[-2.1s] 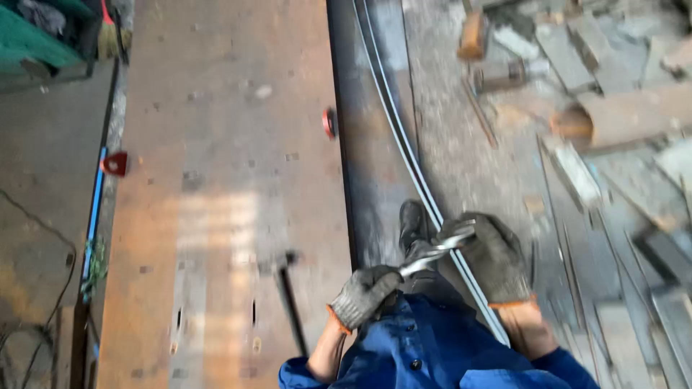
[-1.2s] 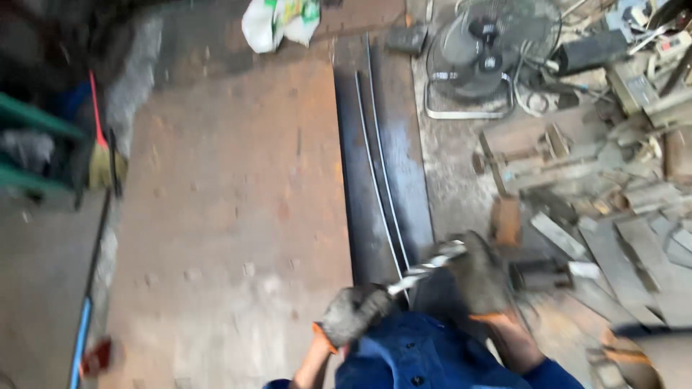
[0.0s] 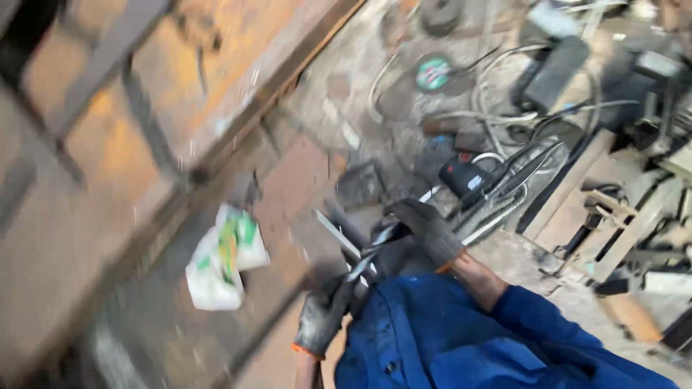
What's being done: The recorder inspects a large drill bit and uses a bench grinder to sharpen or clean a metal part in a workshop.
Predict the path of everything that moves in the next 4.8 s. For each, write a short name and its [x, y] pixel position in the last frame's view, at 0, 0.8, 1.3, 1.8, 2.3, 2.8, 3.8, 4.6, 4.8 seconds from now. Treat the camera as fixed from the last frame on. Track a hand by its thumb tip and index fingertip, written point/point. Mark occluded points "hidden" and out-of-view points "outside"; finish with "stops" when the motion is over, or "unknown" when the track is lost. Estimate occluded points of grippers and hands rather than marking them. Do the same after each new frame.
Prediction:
large steel twist drill bit: [368, 255] outside outside outside outside outside outside outside outside
left hand: [348, 288]/[347, 279] outside unknown
right hand: [389, 234]/[389, 211] outside outside outside outside outside outside outside outside

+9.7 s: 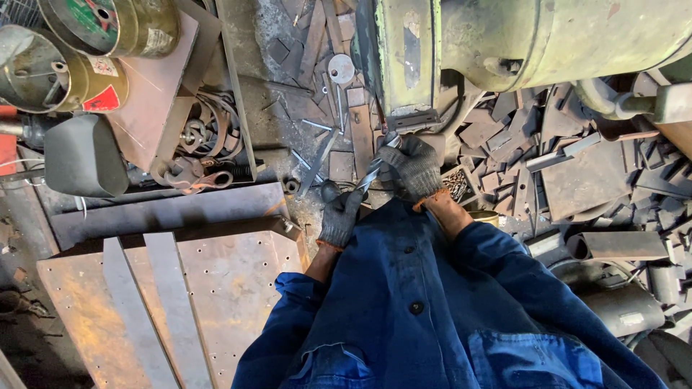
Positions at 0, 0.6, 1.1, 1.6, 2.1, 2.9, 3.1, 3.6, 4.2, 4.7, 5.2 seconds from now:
left hand: [358, 194]/[363, 195] [359, 195]/[365, 197] [356, 193]/[356, 200] [360, 193]/[353, 200] [360, 194]/[364, 199] [359, 196]/[345, 180] [361, 196]/[350, 180] [361, 195]/[357, 184] [364, 195]/[360, 191] [363, 193]/[360, 192] [364, 194]/[355, 188]
right hand: [383, 151]/[382, 148] [381, 152]/[383, 152] [387, 153]/[387, 148] [387, 149]/[388, 145] [384, 146]/[386, 149] [391, 176]/[390, 170] [392, 176]/[389, 166] [386, 154]/[384, 150] [386, 150]/[384, 148] stops

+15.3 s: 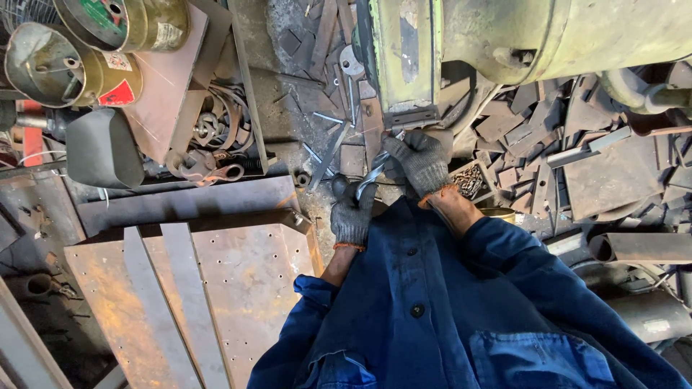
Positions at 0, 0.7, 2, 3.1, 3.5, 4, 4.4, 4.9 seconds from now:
large steel twist drill bit: [378, 164] [387, 186] [377, 159] stops
left hand: [373, 189]/[361, 184] [371, 204]/[376, 220] [361, 177]/[354, 183] [359, 179]/[356, 184] [362, 182]/[356, 188] [364, 182]/[360, 188] stops
right hand: [387, 140]/[386, 145] [391, 180]/[390, 163] [383, 146]/[388, 148] [382, 147]/[386, 156] [381, 146]/[390, 158] [381, 143]/[385, 158] stops

